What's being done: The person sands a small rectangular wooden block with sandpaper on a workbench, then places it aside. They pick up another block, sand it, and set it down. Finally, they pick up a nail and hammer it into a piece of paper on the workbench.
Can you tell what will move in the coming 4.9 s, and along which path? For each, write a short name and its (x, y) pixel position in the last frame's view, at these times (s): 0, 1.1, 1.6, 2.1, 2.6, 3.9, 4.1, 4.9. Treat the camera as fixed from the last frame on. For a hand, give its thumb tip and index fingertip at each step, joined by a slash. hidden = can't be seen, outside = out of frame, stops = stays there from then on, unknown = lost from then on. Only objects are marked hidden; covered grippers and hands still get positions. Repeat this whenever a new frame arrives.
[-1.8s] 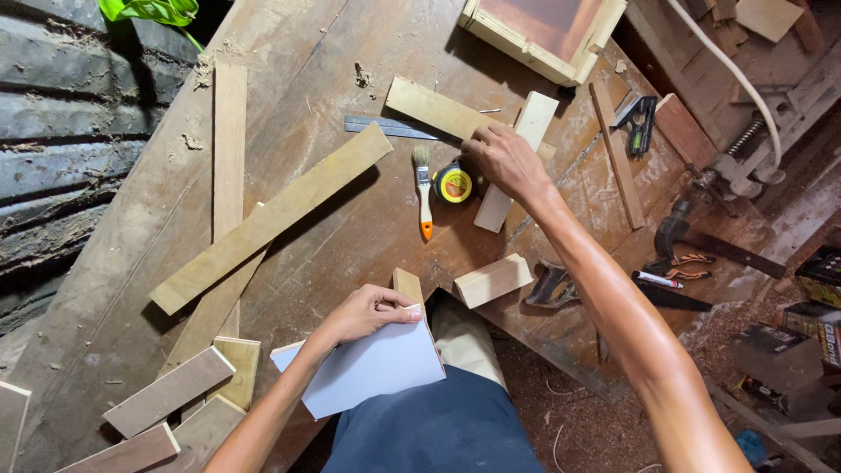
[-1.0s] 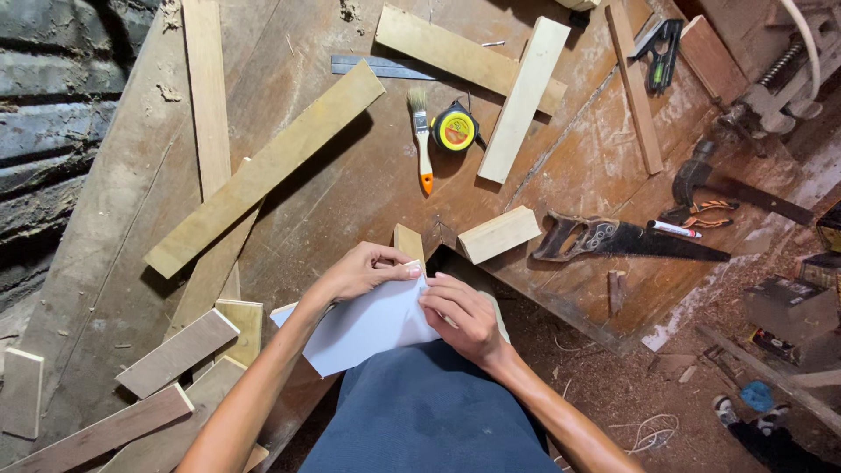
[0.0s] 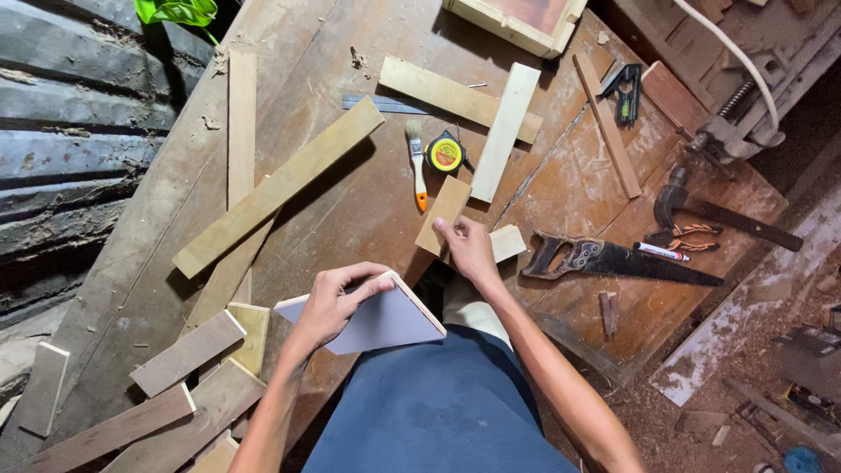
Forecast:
white rectangular board: (372, 319) (378, 294) (384, 270) (384, 254) stops
small tan wooden block: (443, 215) (454, 198) (454, 198) (454, 198) (454, 198) (458, 195) (461, 191) (512, 323)
small nail: hidden hidden hidden hidden (444, 304) (420, 277) (417, 276) (449, 291)
left hand: (387, 283)/(388, 276) (455, 301)/(445, 279) (437, 270)/(430, 237) (431, 256)/(425, 228) (434, 304)/(428, 292) (417, 275)/(416, 271) (413, 273)/(413, 270) (440, 298)/(446, 289)
right hand: (439, 219)/(443, 225) (431, 314)/(428, 320) (429, 298)/(422, 305) (442, 316)/(442, 310) (449, 313)/(450, 307) (444, 222)/(482, 207) (443, 214)/(474, 199) (500, 329)/(535, 323)

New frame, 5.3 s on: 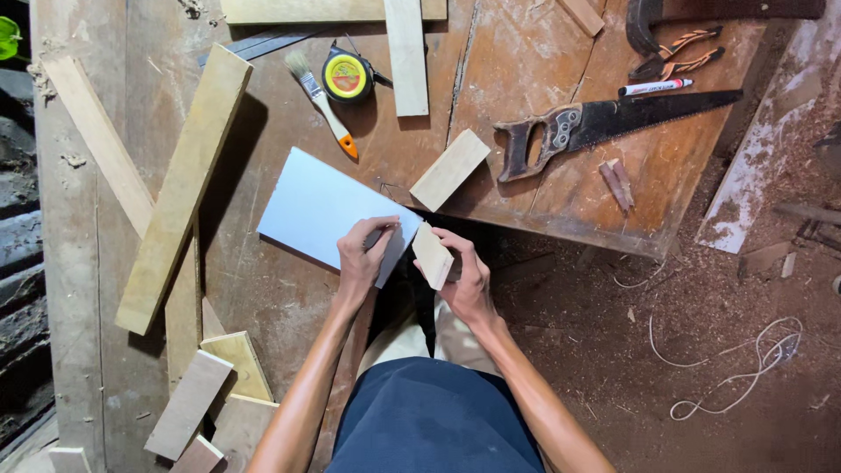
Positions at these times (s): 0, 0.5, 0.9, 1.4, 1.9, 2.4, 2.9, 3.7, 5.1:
small tan wooden block: (432, 255) (414, 243) (416, 245) (411, 238) (415, 239) (413, 238) (423, 240) (511, 217) (480, 75)
small nail: (398, 223) (384, 222) (387, 222) (391, 219) (394, 222) (402, 227) (410, 231) (413, 227) (417, 226)
left hand: (390, 229)/(392, 218) (378, 226)/(380, 215) (381, 225)/(382, 214) (384, 223)/(386, 214) (386, 225)/(388, 216) (396, 231)/(396, 222) (404, 235)/(405, 226) (404, 234)/(408, 221) (410, 234)/(413, 222)
right hand: (418, 265)/(446, 239) (398, 253)/(412, 220) (405, 252)/(412, 216) (411, 251)/(423, 216) (416, 249)/(425, 216) (416, 249)/(423, 214) (423, 251)/(431, 216) (492, 226)/(522, 193) (603, 71)/(611, 67)

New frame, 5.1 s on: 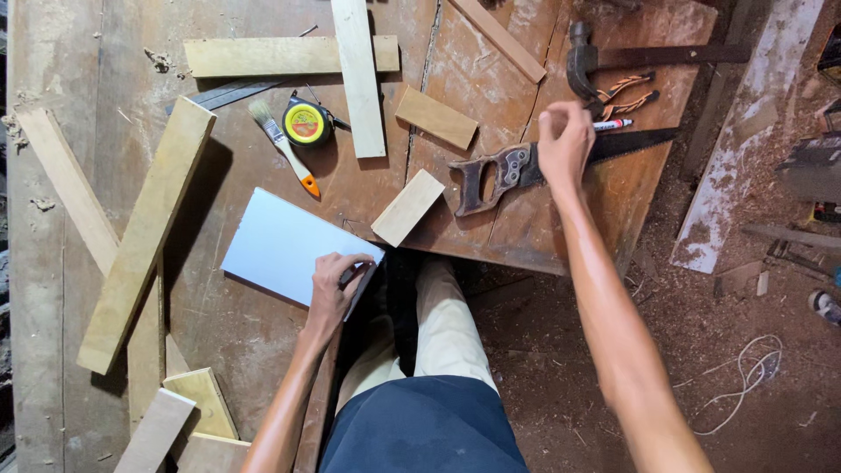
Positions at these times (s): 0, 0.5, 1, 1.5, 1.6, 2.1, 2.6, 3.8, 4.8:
claw hammer: (637, 56) (610, 91) (552, 145) (564, 167) (547, 175) (462, 287) (446, 307) (396, 319) (406, 310)
white marker pen: (608, 125) (608, 125) (581, 130) stops
orange-handled pliers: (622, 97) (622, 97) (600, 106) (600, 114) stops
left hand: (365, 272)/(367, 260) (368, 268)/(369, 256) (360, 274)/(361, 261) (359, 276)/(358, 265) (356, 277)/(356, 264) (348, 280)/(356, 264) (343, 279)/(356, 259) (346, 284)/(355, 263) (348, 287)/(355, 266)
right hand: (543, 113)/(550, 110) (542, 104)/(557, 85) (508, 135)/(515, 116) (513, 148)/(531, 126) (509, 169)/(529, 150) (453, 295)/(460, 295) (438, 319)/(444, 317) (397, 327)/(406, 336) (407, 323)/(410, 328)

